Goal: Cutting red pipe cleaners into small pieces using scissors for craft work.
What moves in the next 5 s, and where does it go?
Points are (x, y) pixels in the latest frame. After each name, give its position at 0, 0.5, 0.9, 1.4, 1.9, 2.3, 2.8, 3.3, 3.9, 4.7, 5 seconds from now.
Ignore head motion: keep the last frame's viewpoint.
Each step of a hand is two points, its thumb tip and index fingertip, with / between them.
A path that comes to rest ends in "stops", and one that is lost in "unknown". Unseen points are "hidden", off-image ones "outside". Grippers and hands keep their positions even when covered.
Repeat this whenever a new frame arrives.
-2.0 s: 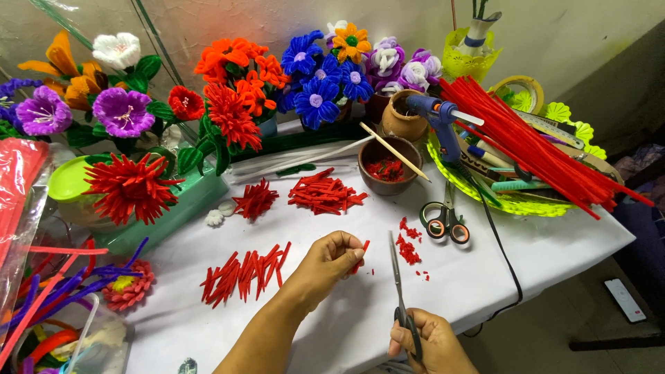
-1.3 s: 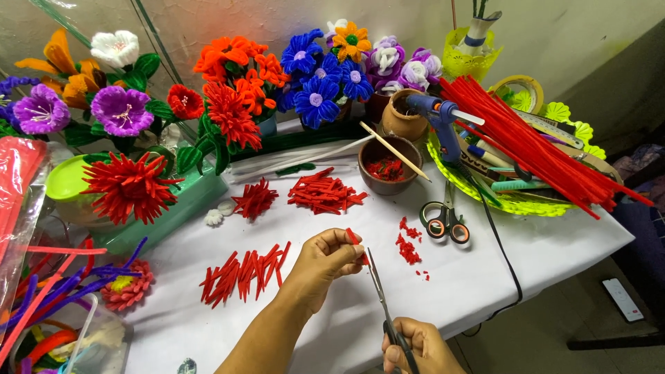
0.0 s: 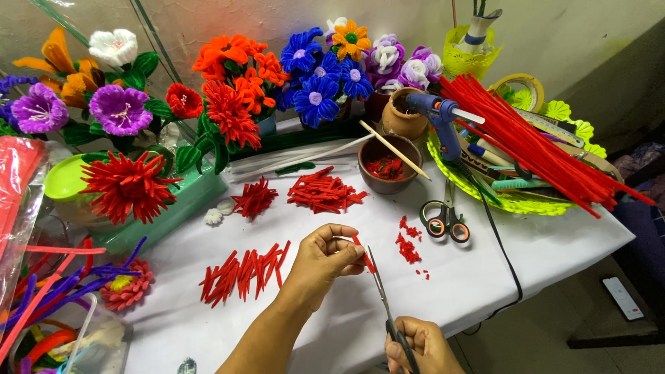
large black-handled scissors: (389, 312) (388, 311) (388, 310) (386, 311) (389, 307) (418, 271) (420, 265) (394, 295) (387, 305) stops
short red pipe cleaner piece: (364, 253) (366, 254) (366, 255) (365, 256) (365, 255) (384, 285) (386, 281) (368, 257) (365, 254) stops
left hand: (361, 247)/(356, 236) (363, 249)/(357, 238) (365, 250)/(358, 238) (362, 249)/(356, 238) (363, 248)/(358, 237) (383, 282)/(386, 262) (384, 283)/(385, 254) (366, 257)/(363, 232) (368, 254)/(360, 228) stops
right hand: (385, 343)/(390, 351) (385, 345)/(391, 351) (385, 344)/(396, 352) (380, 342)/(398, 352) (383, 338)/(395, 350) (397, 303)/(394, 298) (391, 298)/(395, 293) (393, 336)/(385, 328) (385, 343)/(387, 345) (380, 338)/(395, 344) (378, 337)/(393, 343)

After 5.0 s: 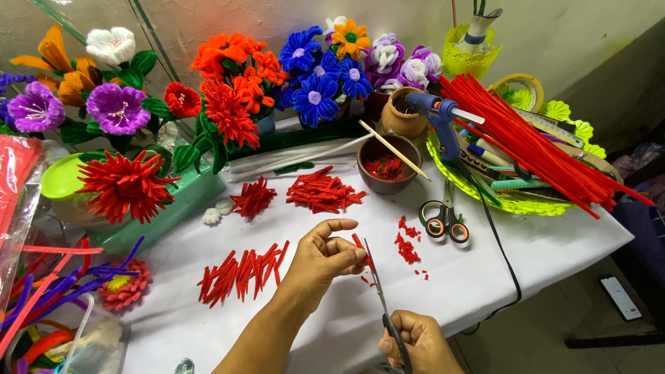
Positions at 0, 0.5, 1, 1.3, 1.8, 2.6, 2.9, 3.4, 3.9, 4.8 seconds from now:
large black-handled scissors: (383, 304) (396, 293) (398, 317) (399, 331) (421, 288) (433, 283) (431, 280) (428, 317) (442, 266) (411, 272)
pile of cut red pipe cleaner pieces: (324, 192) (324, 192) (324, 192) (324, 192) (334, 193) (343, 217) (344, 212) (371, 215) (360, 218) (360, 218)
short red pipe cleaner piece: (364, 252) (313, 238) hidden hidden hidden hidden hidden hidden hidden hidden
left hand: (365, 252)/(357, 227) (316, 248)/(321, 245) (290, 242)/(286, 228) (267, 258)/(280, 250) (359, 208)/(328, 174) (362, 230)/(351, 198) (366, 235)/(333, 176) (383, 234)/(359, 192) (309, 226)/(308, 216) (227, 235)/(232, 230)
right hand: (376, 338)/(392, 343) (391, 319)/(389, 336) unknown

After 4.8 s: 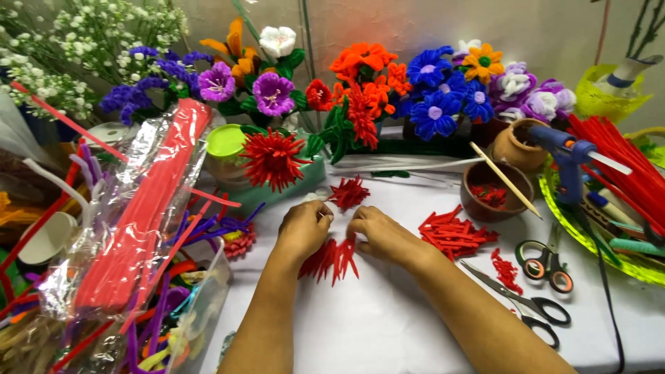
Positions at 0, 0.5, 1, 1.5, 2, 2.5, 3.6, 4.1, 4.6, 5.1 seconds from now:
short red pipe cleaner piece: hidden (364, 253) (362, 226) (369, 204) (363, 219) (370, 204) (332, 211) hidden hidden hidden
short red pipe cleaner piece: hidden hidden hidden hidden hidden hidden (345, 245) (353, 237) (357, 238) (367, 215)
left hand: (327, 217)/(330, 215) (338, 219)/(341, 220) (355, 218)/(357, 233) (365, 212)/(364, 222) (354, 206)/(361, 218) (363, 219)/(367, 221) (324, 217)/(329, 222) (342, 227)/(346, 222) (349, 250)/(352, 241) (356, 232)/(358, 236)
right hand: (359, 247)/(350, 235) (378, 252)/(377, 248) (372, 220)/(363, 212) (369, 212)/(368, 207) (372, 211)/(368, 213) (372, 207)/(372, 201) (357, 248)/(353, 242) (364, 238)/(367, 235) (364, 232)/(367, 231) (360, 221)/(364, 220)

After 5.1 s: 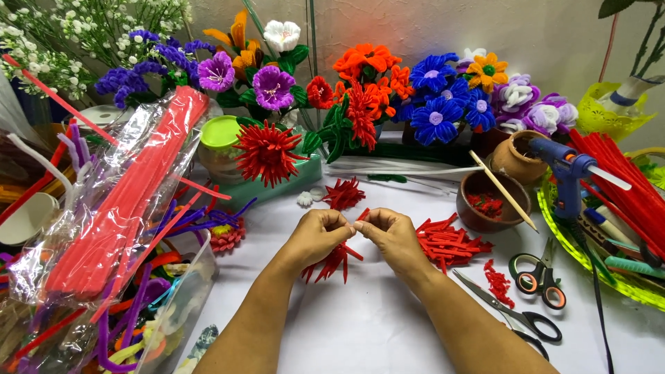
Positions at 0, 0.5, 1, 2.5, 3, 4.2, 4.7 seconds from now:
short red pipe cleaner piece: (362, 217) (357, 224) (329, 214) hidden hidden hidden hidden
short red pipe cleaner piece: hidden hidden hidden (359, 220) (334, 214) hidden hidden
short red pipe cleaner piece: hidden hidden hidden hidden hidden (343, 232) (361, 220)
left hand: (349, 234)/(351, 238) (351, 235)/(352, 239) (323, 220)/(325, 221) (352, 228)/(354, 232) (324, 216)/(326, 215) (328, 238)/(329, 242) (348, 231)/(350, 236)
right hand: (353, 223)/(358, 223) (364, 216)/(366, 217) (361, 255)/(364, 255) (364, 213)/(365, 215) (347, 244)/(342, 238) (352, 226)/(351, 222) (356, 221)/(358, 222)

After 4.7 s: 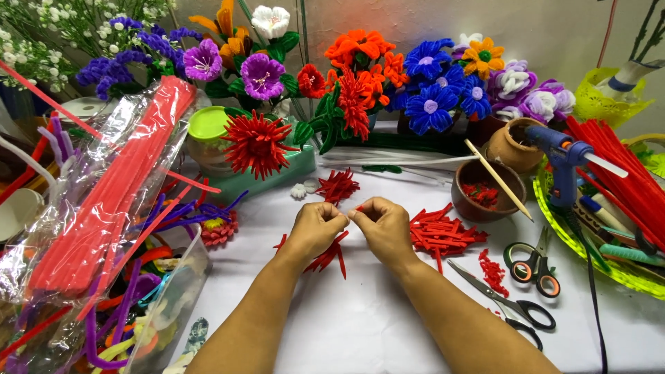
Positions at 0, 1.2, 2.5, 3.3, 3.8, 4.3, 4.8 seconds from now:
short red pipe cleaner piece: hidden (352, 222) (325, 208) hidden hidden hidden hidden
short red pipe cleaner piece: hidden hidden hidden (338, 239) (361, 208) (335, 206) (329, 211)
left hand: (342, 224)/(344, 228) (340, 230)/(340, 226) (316, 208)/(319, 207) (335, 235)/(335, 236) (347, 222)/(348, 224) (328, 216)/(333, 219) (319, 204)/(320, 193)
right hand: (350, 213)/(353, 213) (358, 223)/(355, 218) (381, 220)/(381, 224) (348, 244)/(345, 238) (349, 214)/(350, 212) (374, 194)/(372, 197) (337, 248)/(338, 245)

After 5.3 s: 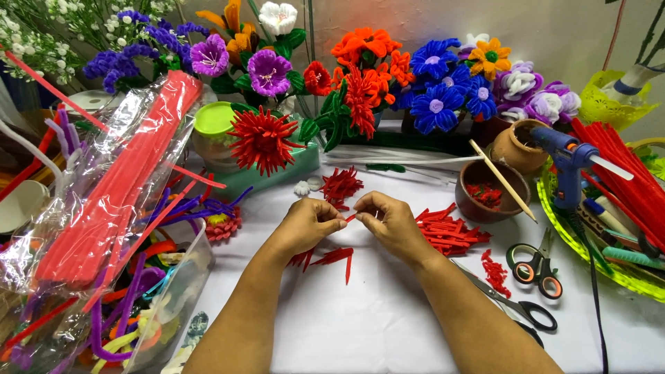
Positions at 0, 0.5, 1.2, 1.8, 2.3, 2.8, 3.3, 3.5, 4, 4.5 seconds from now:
short red pipe cleaner piece: (350, 218) (365, 206) (334, 208) (338, 209) (338, 209) (338, 209) hidden hidden hidden hidden
short red pipe cleaner piece: hidden hidden hidden hidden hidden (345, 236) (352, 236) (347, 218) (352, 215) (328, 210)
left hand: (340, 224)/(341, 224) (352, 218)/(354, 219) (324, 203)/(328, 201) (339, 237)/(335, 246) (327, 252)/(330, 247) (332, 240)/(336, 231) (335, 233)/(337, 235) (331, 220)/(333, 223) (346, 220)/(350, 223) (322, 209)/(325, 211)
right hand: (358, 217)/(355, 209) (356, 211)/(359, 212) (351, 247)/(347, 242) (354, 246)/(350, 246) (355, 251)/(354, 247) (356, 239)/(357, 239) (356, 223)/(353, 223) (370, 219)/(367, 222) (355, 215)/(356, 214) (368, 227)/(362, 225)

